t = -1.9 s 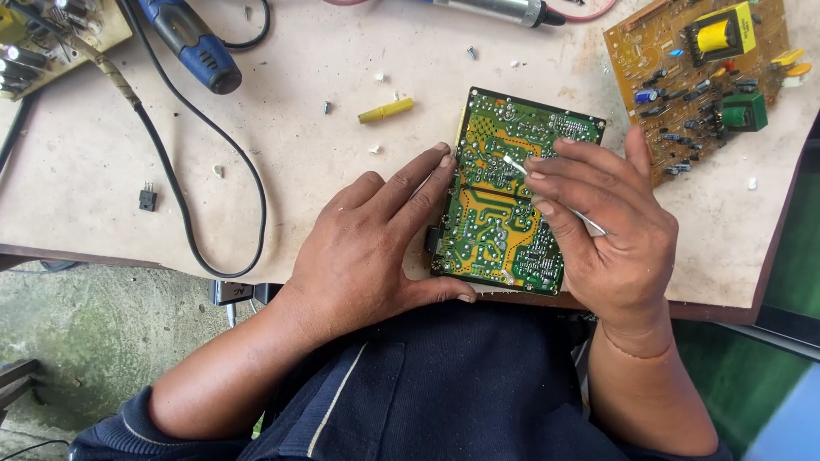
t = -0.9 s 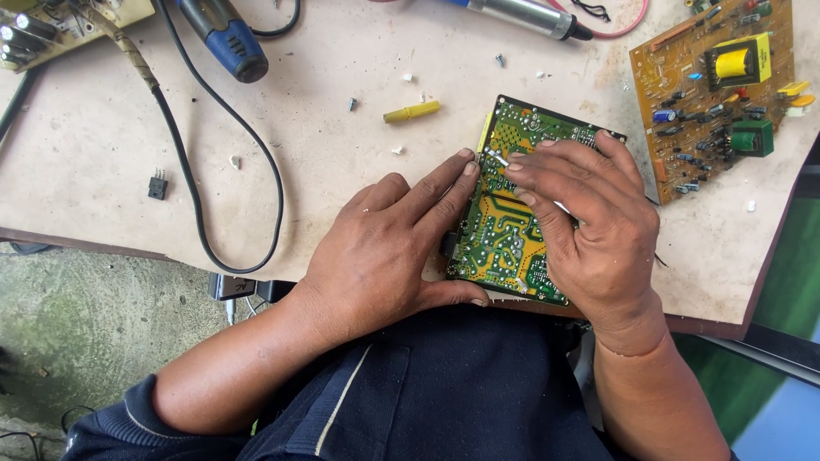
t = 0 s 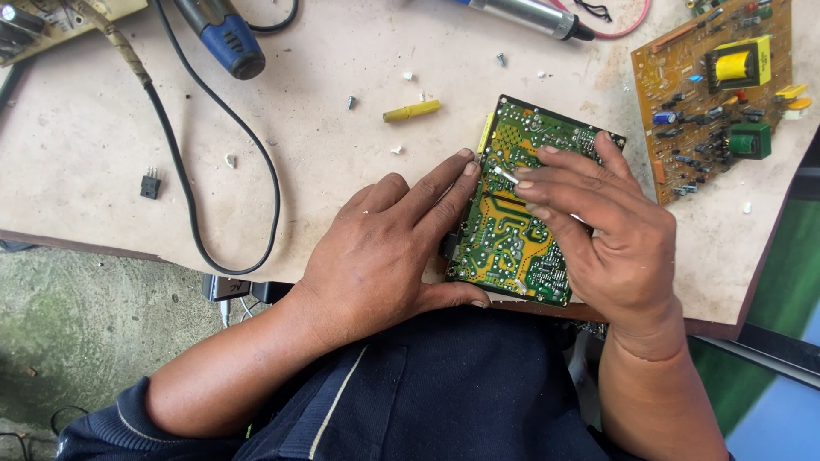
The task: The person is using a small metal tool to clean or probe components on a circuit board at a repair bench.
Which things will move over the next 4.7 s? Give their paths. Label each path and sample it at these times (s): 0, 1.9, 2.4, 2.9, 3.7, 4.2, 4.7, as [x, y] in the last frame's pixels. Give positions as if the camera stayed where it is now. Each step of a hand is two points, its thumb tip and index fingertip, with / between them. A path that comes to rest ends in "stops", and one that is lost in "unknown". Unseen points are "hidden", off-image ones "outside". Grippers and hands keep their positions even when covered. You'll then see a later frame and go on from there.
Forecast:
green and brown power supply circuit board: [536, 201] [558, 209] stops
thin metal probe tool: [543, 200] [635, 240] [633, 231] [631, 248] [622, 248] [619, 245] [633, 248]
right hand: [539, 199]/[524, 192] [613, 226]/[619, 220] [605, 224]/[620, 224] [605, 233]/[620, 230] [597, 225]/[611, 224] [601, 225]/[614, 220] [614, 234]/[618, 226]

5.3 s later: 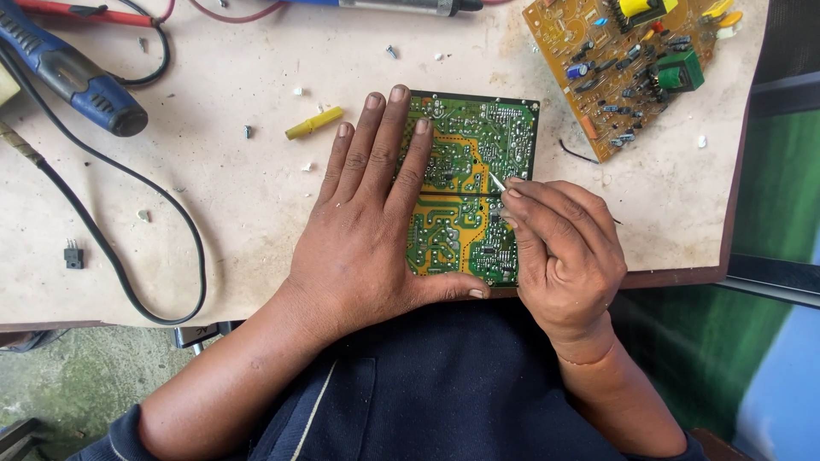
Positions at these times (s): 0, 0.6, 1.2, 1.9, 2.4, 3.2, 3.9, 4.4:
green and brown power supply circuit board: [461, 191] [461, 191] [461, 192] [469, 185] [481, 188] [411, 188] [422, 189] [418, 186]
thin metal probe tool: [523, 209] [519, 213] [570, 203] [600, 171] [654, 164] [580, 166] [524, 167] [508, 170]
left hand: [491, 301]/[428, 125] [490, 300]/[424, 124] [488, 256]/[473, 157] [487, 307]/[499, 148] [505, 318]/[508, 147] [299, 171]/[417, 135] [381, 213]/[436, 156] [369, 188]/[428, 150]
right hand: [513, 204]/[507, 197] [511, 215]/[503, 201] [557, 201]/[558, 176] [540, 208]/[607, 138] [589, 233]/[673, 127] [584, 168]/[578, 118] [468, 145]/[466, 119] [457, 146]/[455, 119]

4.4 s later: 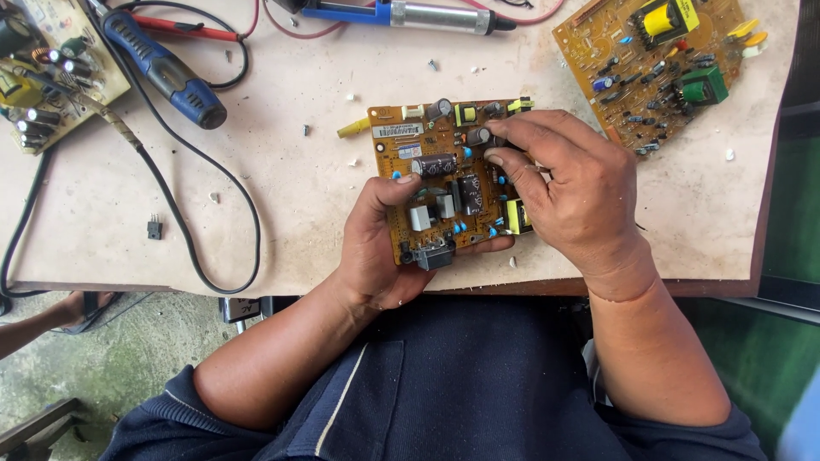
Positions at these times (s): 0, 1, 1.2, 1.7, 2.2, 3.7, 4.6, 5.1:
thin metal probe tool: [539, 168] [553, 146] [552, 147] [550, 150] hidden hidden hidden [558, 146]
right hand: [493, 145]/[492, 121] [503, 123]/[510, 110] [502, 118]/[501, 110] [495, 136]/[493, 103] [502, 133]/[496, 116] [509, 133]/[505, 124] [511, 131]/[507, 125] [509, 145]/[503, 116]

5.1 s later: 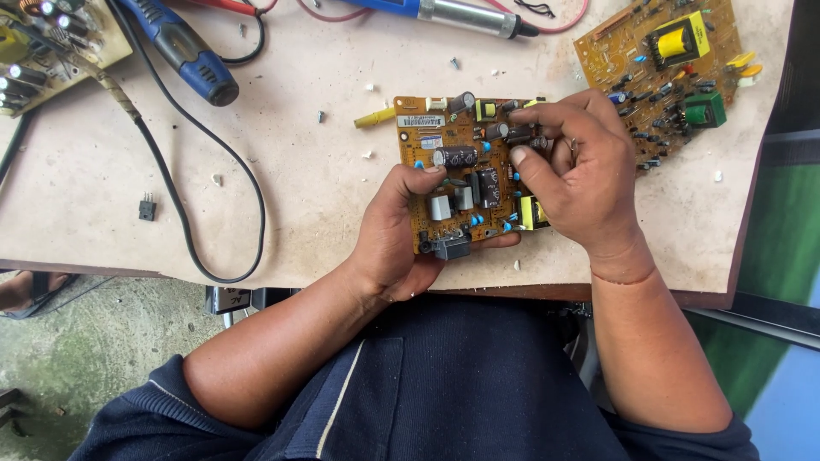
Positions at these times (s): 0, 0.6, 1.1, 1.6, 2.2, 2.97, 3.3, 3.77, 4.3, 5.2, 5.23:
green and brown power supply circuit board: [474, 173] [484, 174] [484, 172] [481, 168] [470, 160] [463, 156] [463, 156] [463, 156] [490, 143] [533, 160] [535, 161]
thin metal probe tool: [571, 151] [576, 147] [580, 143] [604, 151] [634, 162] [608, 218] [646, 246] [695, 251] [591, 218] hidden hidden
small cylindrical capacitor: [519, 133] [527, 134] [527, 128] [508, 150] [565, 144] hidden hidden hidden hidden hidden hidden
left hand: [441, 174]/[484, 142] [447, 176]/[493, 147] [451, 180]/[493, 147] [449, 175]/[490, 143] [441, 162]/[402, 87] [514, 236]/[532, 212] [341, 167]/[384, 152] [386, 174]/[408, 122] [440, 228]/[411, 87] [497, 151]/[513, 77] [499, 150]/[515, 78]
right hand: [524, 146]/[520, 117] [527, 137]/[525, 122] [522, 150]/[530, 110] [512, 155]/[514, 139] [571, 156]/[574, 131] [527, 230]/[538, 199] [569, 239]/[571, 212] [622, 230]/[629, 211] [525, 231]/[550, 162] [533, 220]/[558, 192] [533, 220]/[558, 193]

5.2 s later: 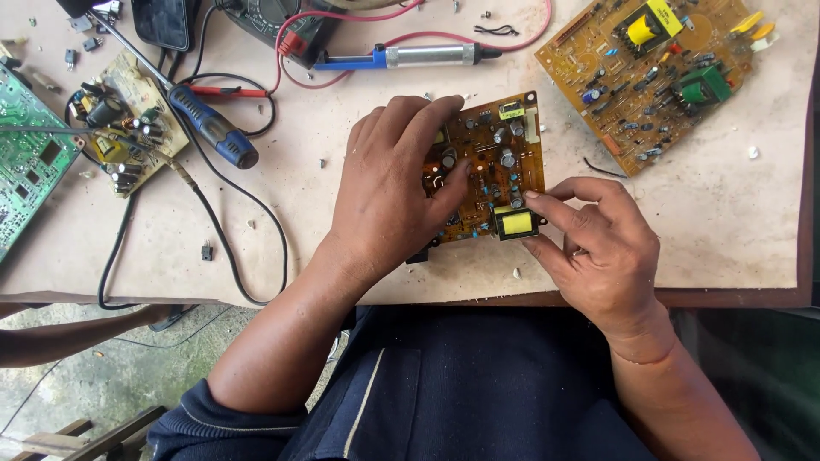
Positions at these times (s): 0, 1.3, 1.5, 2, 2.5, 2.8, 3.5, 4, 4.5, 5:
green and brown power supply circuit board: [469, 173] [459, 178] [454, 180] [437, 184] [426, 192] [422, 194] [423, 193] [423, 189] [432, 184] [432, 178]
left hand: [461, 166]/[457, 103] [457, 155]/[459, 142] [459, 152]/[459, 148] [451, 158]/[457, 157] [447, 149]/[462, 150] [467, 155]/[463, 149] [414, 263]/[408, 227] [31, 244]/[40, 253] [165, 214]/[167, 227] [382, 194]/[391, 168]
right hand: [526, 225]/[535, 197] [522, 227]/[531, 193] [521, 228]/[528, 193] [516, 227]/[525, 191] [516, 227]/[524, 192] [514, 228]/[521, 193] [512, 229]/[524, 198] [510, 230]/[524, 198] [513, 231]/[528, 195] [516, 226]/[529, 192]

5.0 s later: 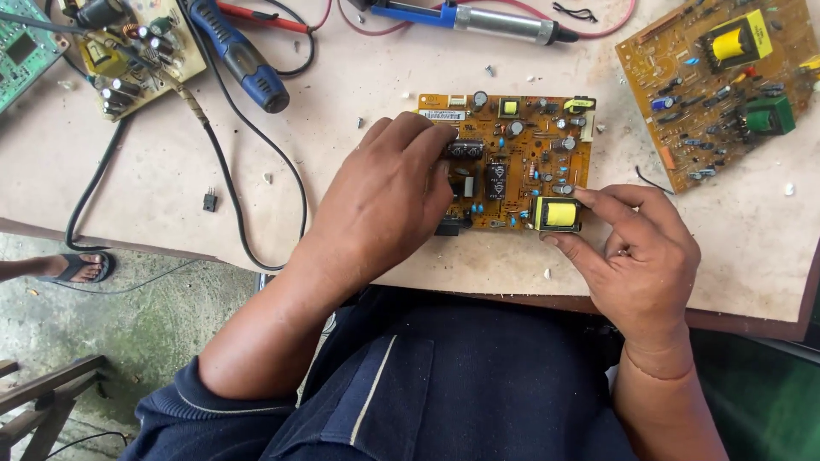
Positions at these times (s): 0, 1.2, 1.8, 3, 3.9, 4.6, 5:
left hand: [435, 171]/[450, 143] [441, 142]/[429, 145] [420, 119]/[426, 140] [434, 110]/[440, 131] [439, 125]/[432, 148] [463, 197]/[450, 142] [462, 201]/[449, 149]

